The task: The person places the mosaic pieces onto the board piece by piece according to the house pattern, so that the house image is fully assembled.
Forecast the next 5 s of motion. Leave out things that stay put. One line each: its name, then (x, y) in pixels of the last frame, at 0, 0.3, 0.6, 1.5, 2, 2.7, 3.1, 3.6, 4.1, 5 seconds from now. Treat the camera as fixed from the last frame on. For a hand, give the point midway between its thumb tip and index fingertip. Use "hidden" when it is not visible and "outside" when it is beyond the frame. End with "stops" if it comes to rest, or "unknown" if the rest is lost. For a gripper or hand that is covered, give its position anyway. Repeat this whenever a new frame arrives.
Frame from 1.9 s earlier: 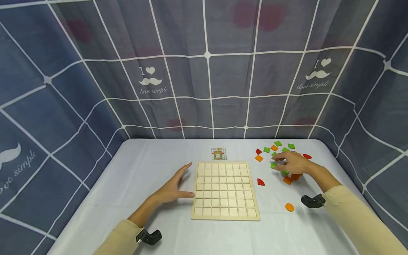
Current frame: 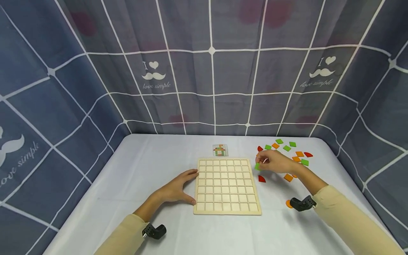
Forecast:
green square tile: (258, 166) (246, 175) (233, 186) (209, 205) stops
green square tile: (286, 169) (286, 169) (286, 169) (286, 169) (286, 169) (286, 169) (286, 169) (286, 169) (285, 168) (280, 160)
right hand: (258, 168) (246, 176) (234, 187) (208, 207) (208, 208) (227, 190) (252, 170) (278, 166) (283, 171) (281, 163)

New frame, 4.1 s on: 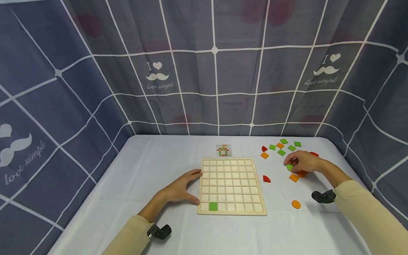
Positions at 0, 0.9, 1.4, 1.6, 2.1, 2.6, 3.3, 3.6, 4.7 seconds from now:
green square tile: (290, 167) (285, 160) (277, 166) (271, 166) (254, 171) (234, 181) (213, 195) stops
right hand: (288, 171) (286, 162) (278, 166) (272, 167) (254, 172) (234, 183) (212, 198) (211, 200) (217, 194)

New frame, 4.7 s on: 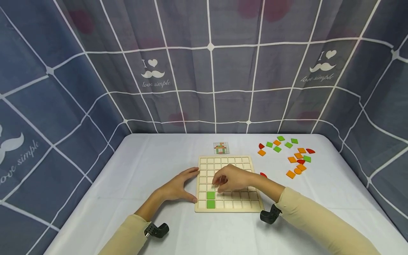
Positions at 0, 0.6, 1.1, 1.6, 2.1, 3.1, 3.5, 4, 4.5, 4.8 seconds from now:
green square tile: (277, 149) (277, 149) (277, 149) (277, 149) (277, 149) (279, 149) (273, 151) (259, 156) (247, 162) (237, 168)
right hand: (215, 191) (230, 177) (250, 158) (266, 144) (277, 146) (278, 149) (273, 150) (260, 157) (247, 163) (237, 169)

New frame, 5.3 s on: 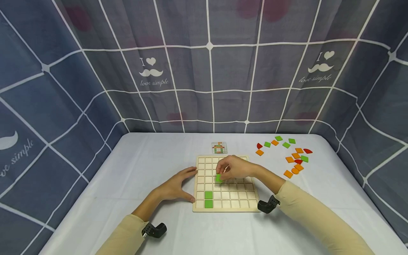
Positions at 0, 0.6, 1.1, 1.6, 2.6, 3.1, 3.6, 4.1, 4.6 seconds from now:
green square tile: (219, 178) (209, 185) stops
green square tile: (304, 159) (304, 159) (304, 159) (304, 159) (304, 159) (304, 159) (304, 158) (304, 157) (293, 153)
right hand: (218, 180) (207, 187) (206, 188) (211, 186) (266, 152) (302, 149) (307, 158) (307, 158) (294, 154)

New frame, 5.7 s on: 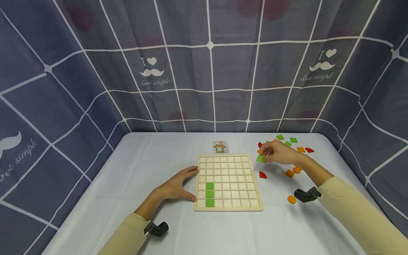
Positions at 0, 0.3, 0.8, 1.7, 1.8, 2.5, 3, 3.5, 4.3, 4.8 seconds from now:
green square tile: (261, 159) (249, 161) (237, 166) (230, 183) (231, 186) (240, 200) (236, 203) stops
right hand: (261, 160) (251, 163) (237, 167) (231, 185) (232, 187) (240, 201) (235, 205) (236, 200) (257, 162) (278, 139)

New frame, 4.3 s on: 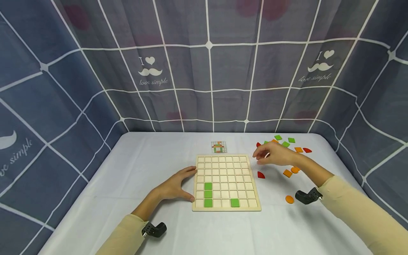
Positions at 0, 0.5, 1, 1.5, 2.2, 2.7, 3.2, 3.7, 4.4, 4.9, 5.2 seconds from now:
green square tile: (286, 145) (286, 145) (285, 144) (284, 143) (272, 148) (259, 157) (244, 174) (233, 191) (233, 194) stops
right hand: (256, 162) (276, 139) (286, 142) (284, 145) (271, 148) (258, 158) (243, 175) (232, 192) (229, 196) (235, 185) (248, 163)

